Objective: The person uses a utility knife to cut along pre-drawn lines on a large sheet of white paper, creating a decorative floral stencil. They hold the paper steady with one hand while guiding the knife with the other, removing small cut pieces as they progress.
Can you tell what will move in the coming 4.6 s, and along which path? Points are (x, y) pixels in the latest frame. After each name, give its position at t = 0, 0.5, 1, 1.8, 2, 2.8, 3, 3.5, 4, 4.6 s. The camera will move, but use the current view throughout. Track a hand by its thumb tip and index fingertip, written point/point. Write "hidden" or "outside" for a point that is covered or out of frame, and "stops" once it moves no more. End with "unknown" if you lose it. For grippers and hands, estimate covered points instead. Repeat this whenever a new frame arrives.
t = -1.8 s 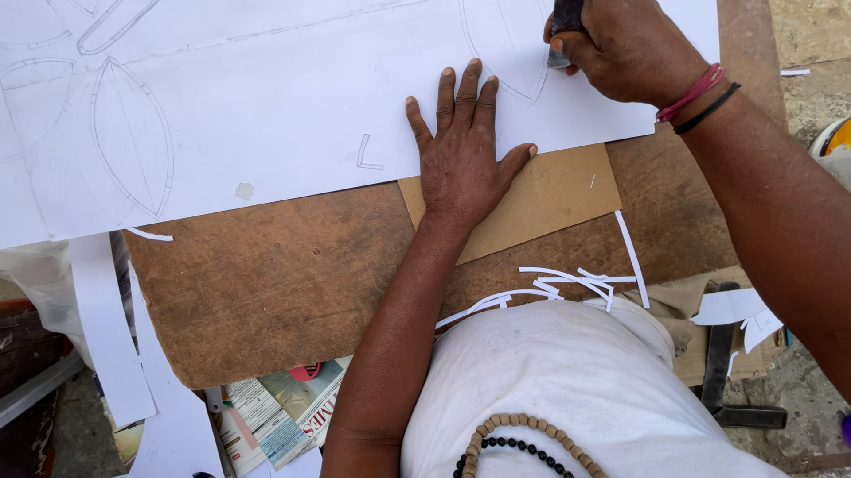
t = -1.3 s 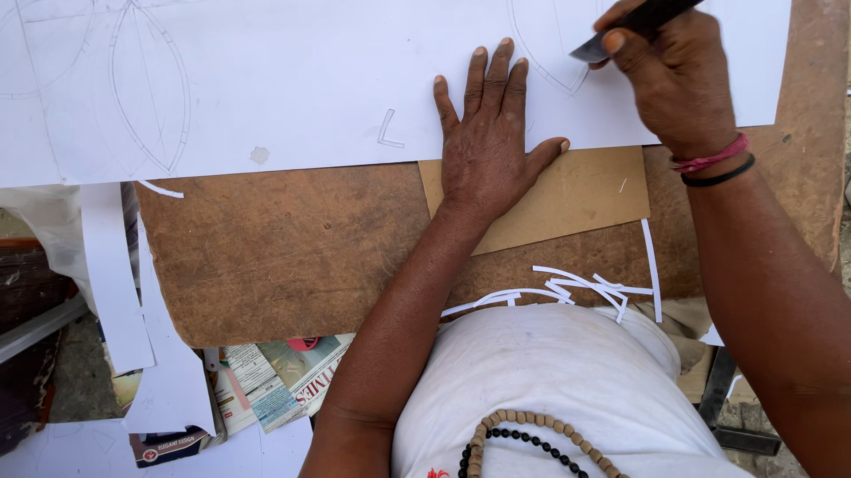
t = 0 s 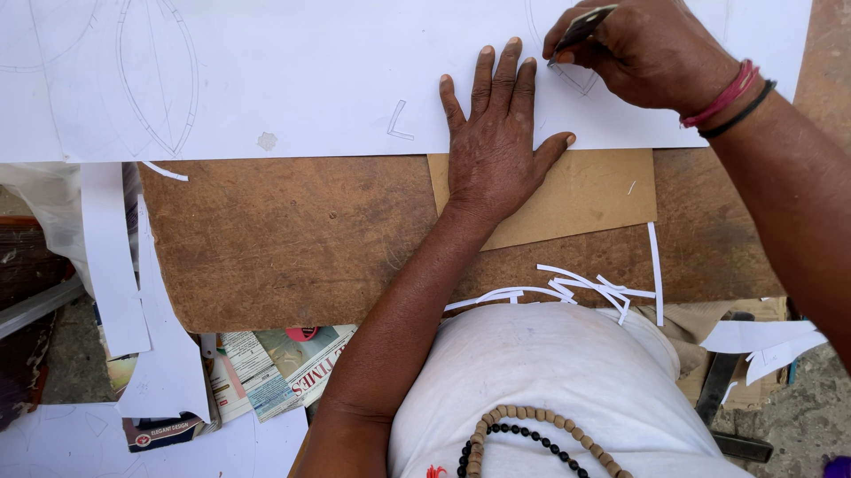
dark metal utility knife: (582, 28) (562, 37) (692, 4) outside outside (841, 125) (831, 165) (840, 180) (588, 121) (542, 127)
large white stencil sheet: (386, 64) (386, 64) (386, 64) (382, 20) (373, 15) (372, 66) (373, 86) (374, 107) (356, 116) (356, 116)
left hand: (569, 138)/(523, 62) (569, 138)/(522, 63) (571, 138)/(528, 62) (576, 146)/(562, 83) (577, 146)/(568, 85) (569, 248)/(570, 186) (599, 324)/(598, 286) (524, 213)/(494, 141) (537, 226)/(496, 139) (534, 228)/(492, 140)
right hand: (562, 55)/(559, 55) (557, 57)/(549, 54) (650, 20)/(644, 26) (787, 14)/(778, 23) (836, 8)/(825, 27) (794, 128)/(787, 133) (786, 163)/(782, 166) (809, 174)/(807, 176) (548, 138)/(541, 134) (535, 147)/(526, 144)

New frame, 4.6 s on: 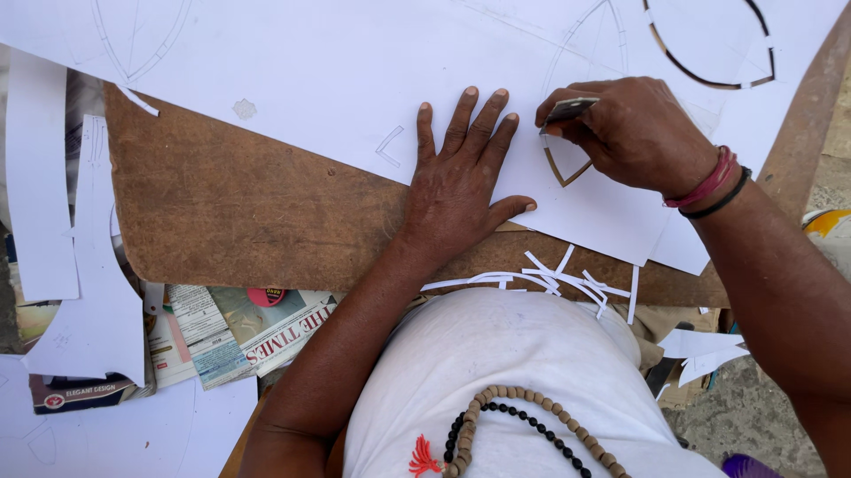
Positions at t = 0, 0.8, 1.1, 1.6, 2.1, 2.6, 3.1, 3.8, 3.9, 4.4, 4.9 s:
dark metal utility knife: (568, 112) (688, 120) (675, 123) (657, 116) (735, 111) outside outside (637, 0) (635, 2) (630, 8) (619, 21)
large white stencil sheet: (396, 69) (396, 69) (396, 69) (396, 69) (396, 69) (396, 22) (383, 51) stops
left hand: (538, 211)/(512, 118) (533, 211)/(510, 115) (532, 210)/(508, 116) (529, 213)/(507, 117) (535, 202)/(510, 110) (509, 95)/(512, 42) (516, 117)/(508, 48) (518, 116)/(509, 46) (519, 123)/(509, 47) stops
right hand: (557, 130)/(548, 126) (633, 138)/(633, 131) (620, 136)/(621, 131) (623, 140)/(622, 135) (669, 120)/(676, 103) (620, 3)/outside (608, 0)/outside (595, 7)/outside (592, 11)/outside (589, 18)/(588, 6) (582, 24)/(582, 14)

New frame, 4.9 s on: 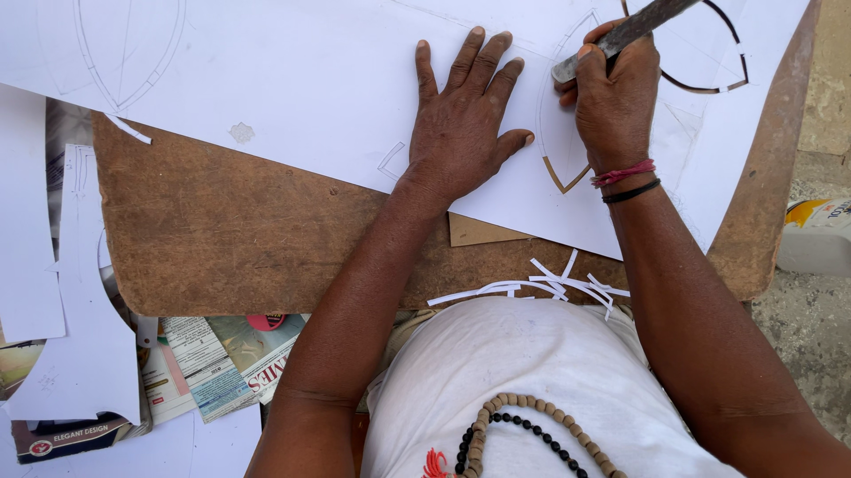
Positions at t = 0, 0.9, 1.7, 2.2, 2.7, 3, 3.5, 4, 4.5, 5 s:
dark metal utility knife: (625, 35) (619, 57) (613, 77) (610, 88) (607, 92) (646, 63) (654, 8) (640, 14) (629, 22) outside
right hand: (589, 39)/(588, 29) (578, 72)/(577, 67) (571, 98)/(569, 96) (569, 113)/(565, 109) (563, 125)/(563, 122) (596, 77)/(592, 71) (608, 7)/outside (594, 26)/(594, 15) (585, 42)/(581, 38) (612, 5)/outside

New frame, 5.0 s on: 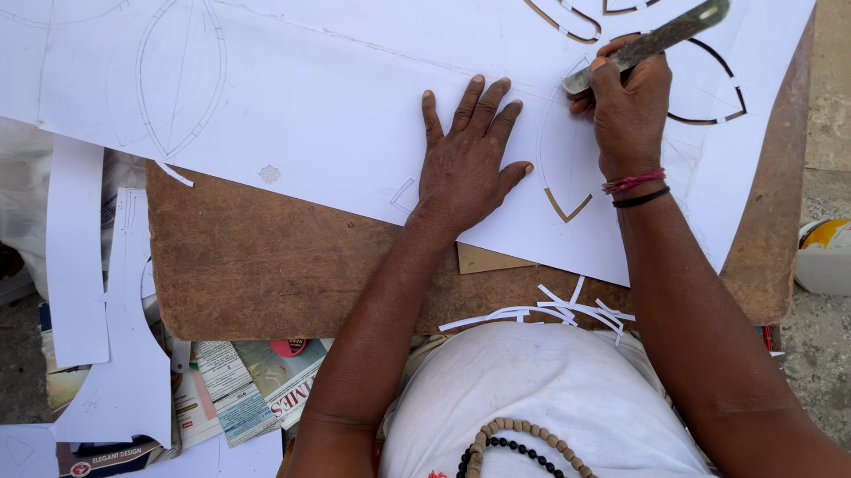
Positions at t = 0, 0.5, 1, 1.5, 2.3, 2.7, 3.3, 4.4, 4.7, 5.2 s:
dark metal utility knife: (645, 46) (628, 54) (599, 75) (592, 84) (587, 93) (585, 99) (585, 107) (583, 130) (582, 138) (585, 145)
right hand: (600, 56)/(601, 45) (590, 58)/(589, 47) (584, 67)/(583, 58) (579, 79)/(573, 67) (573, 93)/(566, 83) (569, 99)/(563, 90) (562, 114)/(561, 109) (557, 144)/(553, 141) (555, 154)/(553, 148) (553, 167)/(550, 163)

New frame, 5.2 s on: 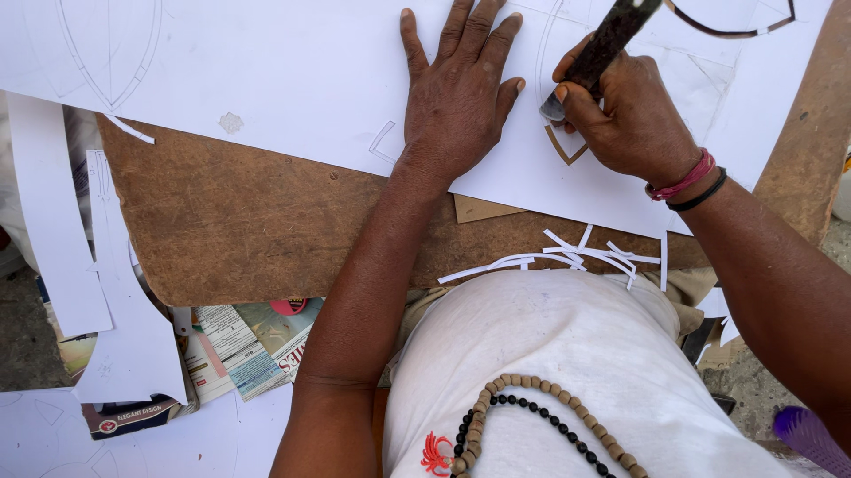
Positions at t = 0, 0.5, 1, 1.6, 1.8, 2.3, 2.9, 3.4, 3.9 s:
dark metal utility knife: (601, 53) (655, 10) (643, 4) (665, 9) outside outside outside outside outside
thin curved paper strip: (539, 69) (539, 69) (539, 69) (555, 43) (542, 58) stops
right hand: (563, 84)/(560, 80) (595, 33)/(597, 25) (583, 29)/(586, 22) (603, 23)/(603, 17) outside outside outside outside outside

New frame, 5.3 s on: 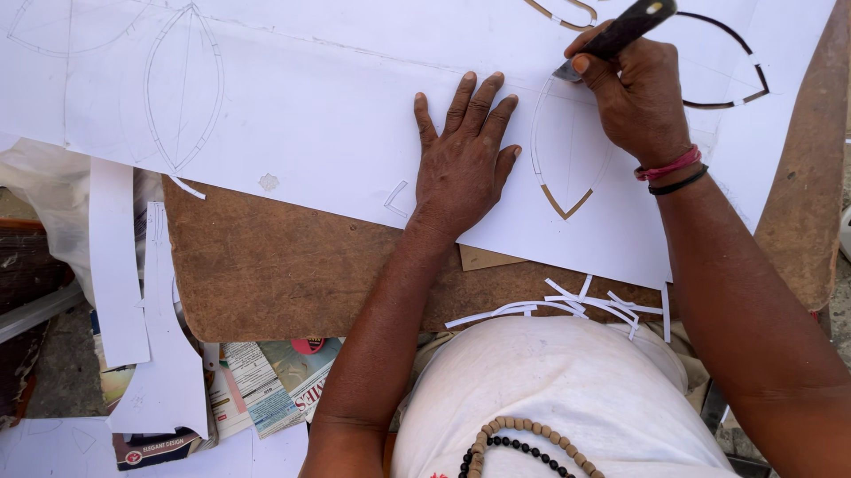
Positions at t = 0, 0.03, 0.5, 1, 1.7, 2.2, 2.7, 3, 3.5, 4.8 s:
dark metal utility knife: (618, 35) (617, 35) (580, 33) (566, 40) (701, 46) (781, 69) (781, 54) (840, 100) (797, 85) (596, 66)
large white stencil sheet: (396, 104) (396, 104) (396, 104) (396, 104) (396, 104) (396, 104) (399, 100) (400, 106) (374, 99) (368, 116)
thin curved paper strip: (535, 126) (535, 126) (535, 126) (535, 126) (560, 224) (578, 295) (522, 293) stops
left hand: (516, 148)/(510, 100) (516, 149)/(510, 101) (516, 151)/(509, 101) (513, 154)/(506, 104) (516, 148)/(517, 92) (625, 318)/(646, 266) (585, 181)/(585, 124) (579, 183)/(580, 126) (548, 172)/(546, 118) (549, 170)/(549, 119)
right hand: (576, 58)/(571, 59) (576, 59)/(570, 59) (561, 55)/(566, 53) (553, 61)/(567, 55) (652, 54)/(643, 66) (731, 79)/(715, 82) (732, 60)/(728, 61) (819, 97)/(816, 92) (777, 88)/(766, 83) (591, 62)/(588, 70)

